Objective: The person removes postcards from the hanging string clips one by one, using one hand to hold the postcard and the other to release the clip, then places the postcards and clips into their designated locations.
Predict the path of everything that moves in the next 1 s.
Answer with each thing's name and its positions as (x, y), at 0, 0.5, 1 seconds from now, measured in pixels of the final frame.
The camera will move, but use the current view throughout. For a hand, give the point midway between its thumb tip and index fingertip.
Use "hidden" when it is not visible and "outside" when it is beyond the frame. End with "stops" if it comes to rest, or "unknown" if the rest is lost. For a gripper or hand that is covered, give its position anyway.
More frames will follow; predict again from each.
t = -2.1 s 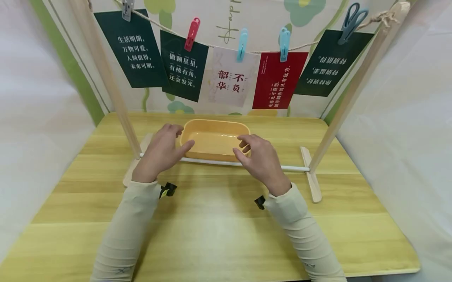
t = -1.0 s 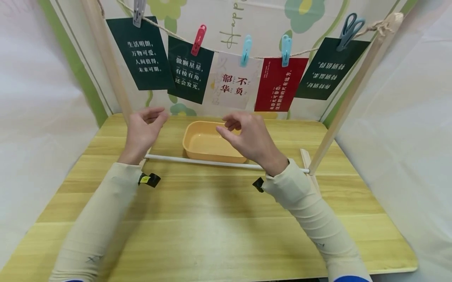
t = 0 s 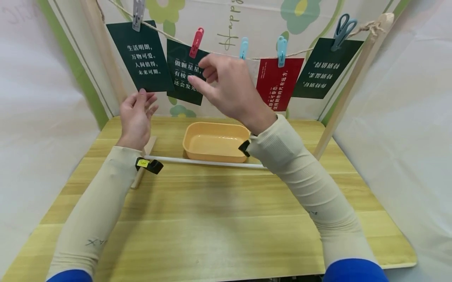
right hand: (194, 73) (175, 42) (159, 23)

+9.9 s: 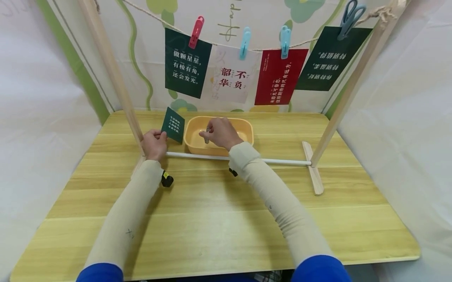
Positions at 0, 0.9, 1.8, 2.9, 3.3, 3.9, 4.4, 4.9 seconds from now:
gray clothespin: (208, 136) (205, 142) (199, 144) stops
left hand: (163, 132) (160, 137) (163, 138) (161, 129) (167, 118) (169, 111) (165, 104) (163, 96)
right hand: (203, 136) (201, 144) (198, 133) (198, 128) (198, 127) (199, 123) (200, 114) (202, 100)

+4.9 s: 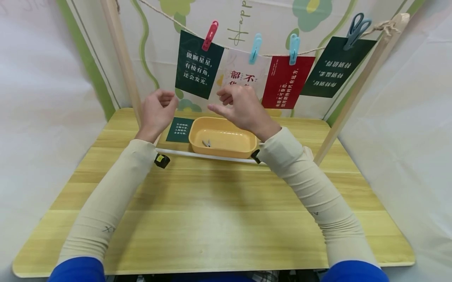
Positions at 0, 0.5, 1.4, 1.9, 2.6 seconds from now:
left hand: (173, 95) (174, 91) (171, 80) stops
right hand: (211, 100) (215, 87) (218, 56) (222, 37) (223, 16)

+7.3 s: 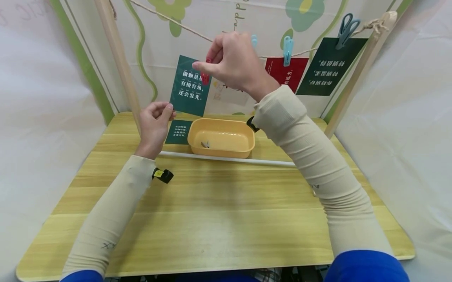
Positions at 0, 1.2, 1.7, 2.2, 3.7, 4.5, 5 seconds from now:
green postcard with three lines of text: hidden (184, 99) (183, 106) (178, 115) (162, 144) (168, 168) (168, 175)
red clothespin: hidden (219, 117) (222, 125) (227, 130) (231, 134) (231, 137) (230, 141)

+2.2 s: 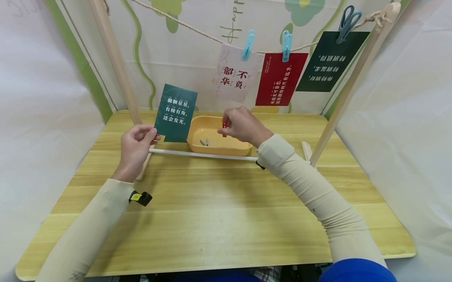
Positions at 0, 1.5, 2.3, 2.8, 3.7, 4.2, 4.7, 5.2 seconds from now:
green postcard with three lines of text: (175, 113) (159, 142) (166, 167) (166, 174) (163, 176) stops
red clothespin: (225, 128) (230, 132) (230, 135) (228, 139) (221, 144) stops
left hand: (154, 129) (139, 162) (144, 185) (145, 189) (139, 192) (143, 186) (158, 171) (166, 162)
right hand: (221, 131) (226, 136) (227, 138) (227, 142) (223, 140) (220, 138) (220, 135) (224, 133)

